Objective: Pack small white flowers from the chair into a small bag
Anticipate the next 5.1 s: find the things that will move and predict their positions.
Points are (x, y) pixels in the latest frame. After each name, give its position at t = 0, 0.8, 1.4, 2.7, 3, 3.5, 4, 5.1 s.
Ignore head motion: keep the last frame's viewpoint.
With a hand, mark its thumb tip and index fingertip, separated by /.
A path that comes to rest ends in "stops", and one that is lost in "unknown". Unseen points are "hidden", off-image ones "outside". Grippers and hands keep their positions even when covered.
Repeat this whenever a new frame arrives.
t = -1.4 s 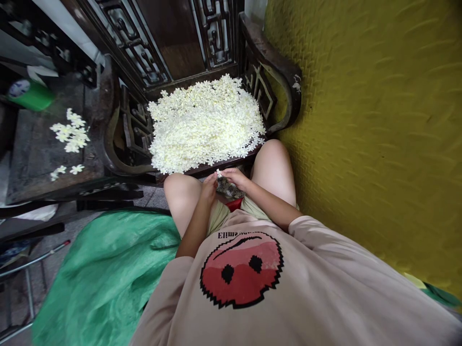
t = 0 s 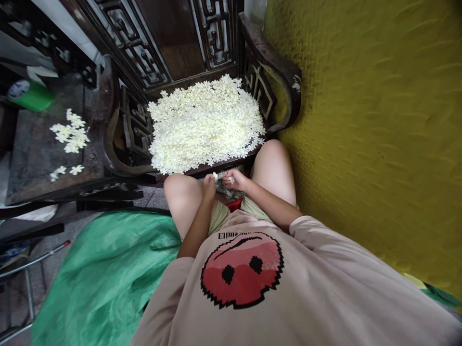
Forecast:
handful of small white flowers: (230, 179) (219, 175) (227, 177) (227, 174) (227, 175) (228, 177) (220, 175) (230, 179)

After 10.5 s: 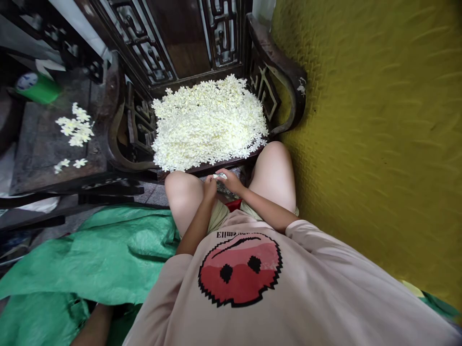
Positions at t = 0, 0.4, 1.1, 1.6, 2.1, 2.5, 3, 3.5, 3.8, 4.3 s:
handful of small white flowers: (222, 176) (226, 175) (225, 174) (227, 174) (227, 174) (230, 170) (224, 177) (228, 173) stops
left hand: (214, 177)/(217, 178) (215, 176)/(216, 178) (218, 175)/(218, 179) (217, 173)/(215, 178) (214, 175)/(215, 176) (217, 174)/(217, 178) (212, 167)/(222, 178) (214, 167)/(220, 175) (215, 173)/(216, 171) (222, 172)/(221, 174)

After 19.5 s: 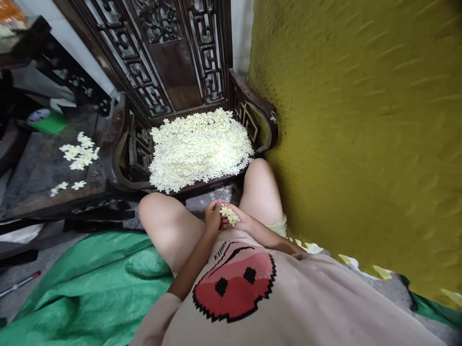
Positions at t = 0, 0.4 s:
left hand: (219, 199)/(223, 203) (210, 197)/(213, 200)

